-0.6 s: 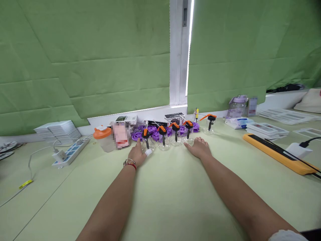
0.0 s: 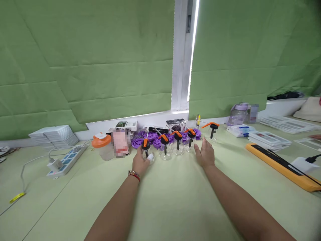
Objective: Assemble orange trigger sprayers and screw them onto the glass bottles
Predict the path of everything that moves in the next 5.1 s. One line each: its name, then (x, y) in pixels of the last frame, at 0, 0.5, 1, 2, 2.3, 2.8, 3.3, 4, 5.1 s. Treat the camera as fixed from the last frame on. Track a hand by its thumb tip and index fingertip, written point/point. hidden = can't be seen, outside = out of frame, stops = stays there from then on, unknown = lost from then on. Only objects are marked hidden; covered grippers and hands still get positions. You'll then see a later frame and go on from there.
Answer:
clear glass bottle: (148, 156) (144, 164) (143, 168) (152, 193) (154, 194) (153, 195) (152, 195) (151, 194) (161, 173)
black sprayer head with metal spout: (146, 145) (141, 152) (139, 155) (153, 168) (154, 169) (152, 169) (152, 169) (151, 168) (145, 169)
orange trigger lever: (145, 143) (140, 148) (141, 150) (161, 171) (162, 170) (161, 171) (161, 171) (160, 170) (149, 156)
black pump tube: (147, 153) hidden hidden (151, 189) (153, 189) (152, 189) (151, 189) (151, 188) (159, 172)
left hand: (151, 155)/(143, 145) (146, 158)/(140, 147) (147, 160)/(144, 154) (157, 166)/(155, 167) (157, 167)/(158, 165) (156, 167)/(157, 166) (155, 167)/(156, 165) (154, 167)/(156, 165) (144, 159)/(147, 166)
right hand: (196, 145)/(203, 138) (181, 159)/(181, 150) (179, 162)/(183, 164) (172, 158)/(175, 166) (170, 162)/(173, 166) (170, 162)/(172, 166) (170, 164)/(171, 164) (169, 161)/(171, 165) (167, 164)/(164, 165)

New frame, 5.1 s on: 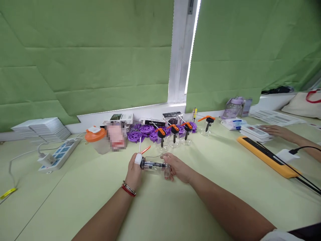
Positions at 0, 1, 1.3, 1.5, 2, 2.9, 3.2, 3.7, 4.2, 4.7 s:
clear glass bottle: (159, 167) (156, 164) (157, 166) (155, 164) (203, 152) stops
black sprayer head with metal spout: (142, 163) (140, 162) (141, 163) (139, 162) (136, 161) (147, 169) (144, 165) (150, 164) (152, 168) (152, 168)
orange trigger lever: (145, 150) (142, 150) (144, 150) (142, 151) (136, 149) (150, 153) (146, 150) (153, 180) (158, 182) (158, 183)
black pump tube: (156, 165) (153, 163) (154, 166) (151, 163) (149, 157) (157, 168) (157, 163) (161, 164) (165, 167) (164, 168)
left hand: (141, 153)/(144, 160) (137, 153)/(139, 161) (139, 153)/(142, 161) (137, 153)/(138, 161) (135, 153)/(135, 159) (147, 156)/(148, 165) (141, 157)/(144, 158) (157, 166)/(152, 161) (160, 170)/(155, 172) (160, 170)/(155, 171)
right hand: (164, 158)/(160, 158) (164, 172)/(160, 150) (162, 172)/(159, 153) (164, 171)/(154, 169) (197, 155)/(206, 146) (165, 170)/(156, 168) (166, 163)/(156, 161) (164, 162)/(161, 164) (166, 168)/(162, 164) (165, 170)/(160, 166)

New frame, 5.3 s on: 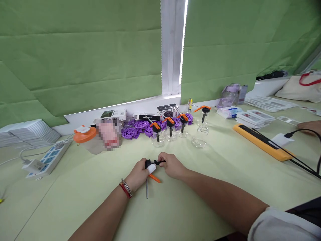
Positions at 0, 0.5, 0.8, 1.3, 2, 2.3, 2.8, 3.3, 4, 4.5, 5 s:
black sprayer head with metal spout: (148, 164) (148, 163) (147, 164) (147, 163) (140, 159) (142, 163) (133, 165) stops
orange trigger lever: (154, 178) (154, 178) (154, 178) (154, 177) (145, 174) (148, 179) (131, 169) stops
black pump tube: (160, 162) (160, 161) (160, 162) (160, 161) (175, 151) (178, 151) (177, 151) (178, 150) (182, 150) (176, 152) (177, 153)
left hand: (156, 165)/(150, 167) (156, 164)/(150, 167) (156, 164)/(150, 168) (157, 164)/(150, 167) (147, 160)/(143, 161) (148, 164)/(145, 156) (161, 167)/(156, 158) (165, 167)/(161, 159) (167, 153)/(167, 155) (168, 150)/(170, 151) (172, 148)/(174, 150)
right hand: (162, 164)/(159, 162) (162, 164)/(158, 162) (162, 164)/(158, 160) (162, 164)/(157, 158) (174, 154)/(172, 152) (177, 153)/(175, 153) (177, 153)/(175, 153) (177, 153)/(176, 153) (181, 152)/(180, 151) (176, 157)/(173, 148) (176, 156)/(175, 151)

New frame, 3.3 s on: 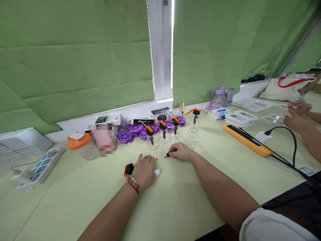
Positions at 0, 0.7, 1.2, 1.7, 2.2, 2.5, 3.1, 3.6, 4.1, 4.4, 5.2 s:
black sprayer head with metal spout: (129, 169) (129, 169) (129, 169) (129, 169) (129, 169) (129, 169) (129, 169) (130, 170) (142, 170) (140, 173) (134, 169)
orange trigger lever: (125, 173) (125, 173) (125, 173) (125, 173) (125, 173) (125, 173) (125, 173) (133, 181) (140, 168) (131, 177) (123, 177)
small metal spring: (166, 157) (166, 154) hidden hidden hidden (167, 147) (169, 150) (169, 150) (168, 153) stops
thin silver pin: hidden hidden hidden hidden hidden hidden hidden hidden (148, 171) (145, 171) (140, 162)
left hand: (159, 169)/(156, 161) (161, 155)/(162, 157) (162, 152)/(164, 153) (165, 150)/(167, 152) (164, 150)/(168, 152) (161, 149)/(165, 151) (164, 150)/(168, 152) (131, 165)/(128, 162) (144, 176)/(142, 167) (142, 180)/(143, 175) (134, 176)/(136, 166)
right hand: (170, 154)/(169, 155) (175, 153)/(174, 153) (170, 158)/(167, 150) (170, 158)/(168, 153) (169, 158)/(168, 153) (170, 159)/(166, 148) (172, 150)/(169, 149) (169, 149)/(167, 147) (147, 175)/(147, 172) (144, 173)/(143, 164) (145, 167)/(145, 170)

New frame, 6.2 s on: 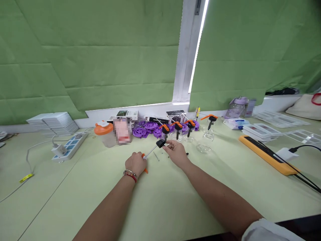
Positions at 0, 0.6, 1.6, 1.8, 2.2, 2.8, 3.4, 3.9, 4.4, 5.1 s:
black sprayer head with metal spout: (160, 143) (152, 139) (122, 158) stops
orange trigger lever: (145, 165) (144, 155) stops
black pump tube: (187, 154) (187, 154) (187, 154) (187, 154) (187, 154) (187, 154) (187, 154) (187, 154) (179, 155) (182, 153)
glass bottle with orange trigger sprayer: (166, 135) (166, 135) (165, 137) (157, 166) (153, 198) (148, 190) (146, 188) (142, 183) stops
left hand: (144, 158)/(142, 160) (140, 144)/(143, 143) (123, 165)/(119, 165) (152, 171)/(145, 147) (160, 183)/(161, 165) (152, 168)/(156, 164) (151, 168)/(155, 166) (143, 162)/(148, 163) (142, 161)/(147, 161) (142, 160)/(149, 160)
right hand: (164, 147)/(165, 143) (157, 142)/(155, 142) (162, 131)/(165, 123) (154, 154)/(159, 144) (172, 152)/(173, 165) (169, 158)/(169, 161) (169, 159)/(168, 163) (172, 161)/(172, 166) (178, 152)/(176, 151) (181, 155)/(180, 153)

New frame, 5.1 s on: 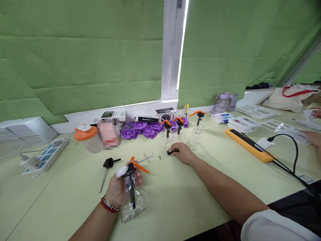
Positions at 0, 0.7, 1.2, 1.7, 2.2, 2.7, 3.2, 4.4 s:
right hand: (172, 154)/(171, 152) (163, 150)/(162, 152) (161, 150)/(159, 153) (160, 150)/(159, 155) (170, 146)/(169, 148) (173, 150)/(171, 151) (172, 151)/(171, 152) (168, 146)/(166, 149)

